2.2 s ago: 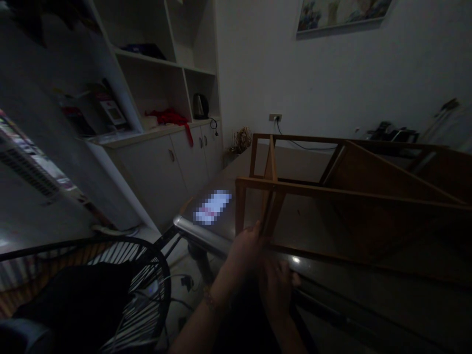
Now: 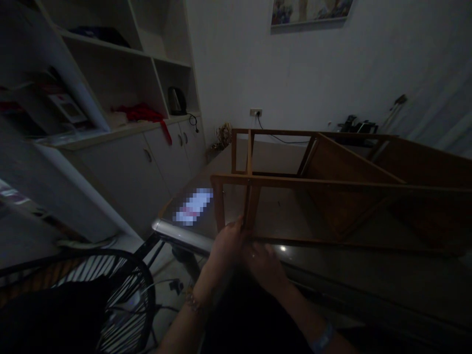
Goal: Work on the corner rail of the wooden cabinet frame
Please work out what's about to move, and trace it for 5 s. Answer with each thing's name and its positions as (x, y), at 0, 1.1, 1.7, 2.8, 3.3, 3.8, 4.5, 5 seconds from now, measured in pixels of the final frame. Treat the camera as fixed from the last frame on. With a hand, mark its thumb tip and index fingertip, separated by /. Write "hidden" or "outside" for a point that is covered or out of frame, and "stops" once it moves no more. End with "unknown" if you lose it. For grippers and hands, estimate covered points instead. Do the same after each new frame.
right hand: (246, 253)/(239, 255) (243, 256)/(236, 259) (239, 257)/(232, 253) (239, 257)/(237, 253) (241, 254)/(239, 259) (239, 254)/(234, 256) (241, 257)/(230, 251) (244, 254)/(235, 256)

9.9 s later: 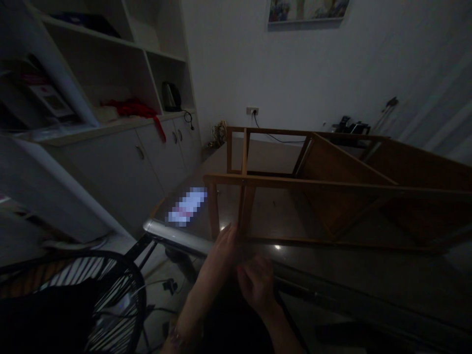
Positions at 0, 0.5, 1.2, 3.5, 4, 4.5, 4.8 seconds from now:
left hand: (232, 242)/(239, 225) (227, 250)/(237, 233) (214, 245)/(225, 241) unknown
right hand: (242, 264)/(238, 276) (241, 250)/(234, 256) (237, 255)/(232, 261) (240, 260)/(238, 271) (247, 260)/(241, 265) (322, 251)/(298, 249) (366, 252)/(347, 258)

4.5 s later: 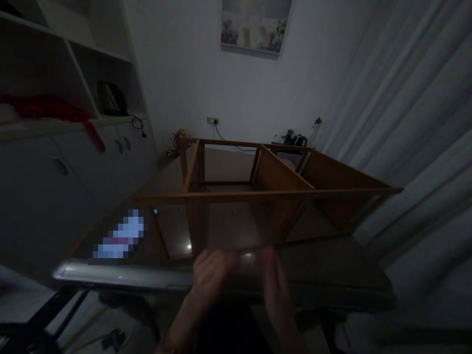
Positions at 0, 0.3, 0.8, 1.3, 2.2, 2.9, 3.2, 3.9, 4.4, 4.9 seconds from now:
small metal hex key: hidden hidden (312, 256) (335, 242) (335, 215) (334, 210) (334, 209) hidden hidden hidden
left hand: (232, 262)/(236, 265) (282, 253)/(287, 255) (294, 250)/(292, 250) (303, 230)/(289, 192) (309, 199)/(307, 197) (313, 199)/(312, 197) stops
right hand: (268, 255)/(251, 257) (300, 248)/(290, 256) (299, 241)/(293, 253) (323, 225)/(313, 234) (322, 200)/(319, 210) (320, 195)/(315, 209) (320, 193)/(314, 209) (324, 196)/(314, 205) (324, 199)/(317, 207) (329, 200)/(322, 211)

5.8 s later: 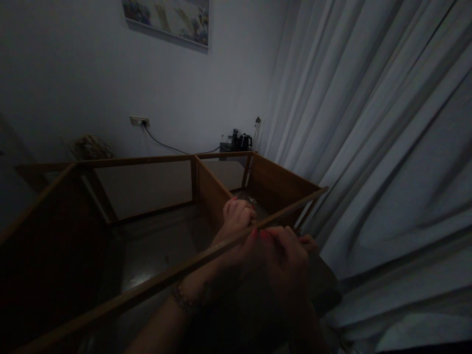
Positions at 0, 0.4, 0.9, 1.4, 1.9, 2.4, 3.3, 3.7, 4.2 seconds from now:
right hand: (264, 230)/(260, 242) (264, 232)/(260, 242) (277, 234)/(270, 247) (275, 238)/(270, 250) (278, 246)/(274, 260) (275, 251)/(273, 265) (262, 236)/(267, 254) (267, 233)/(266, 244) (265, 233)/(265, 250)

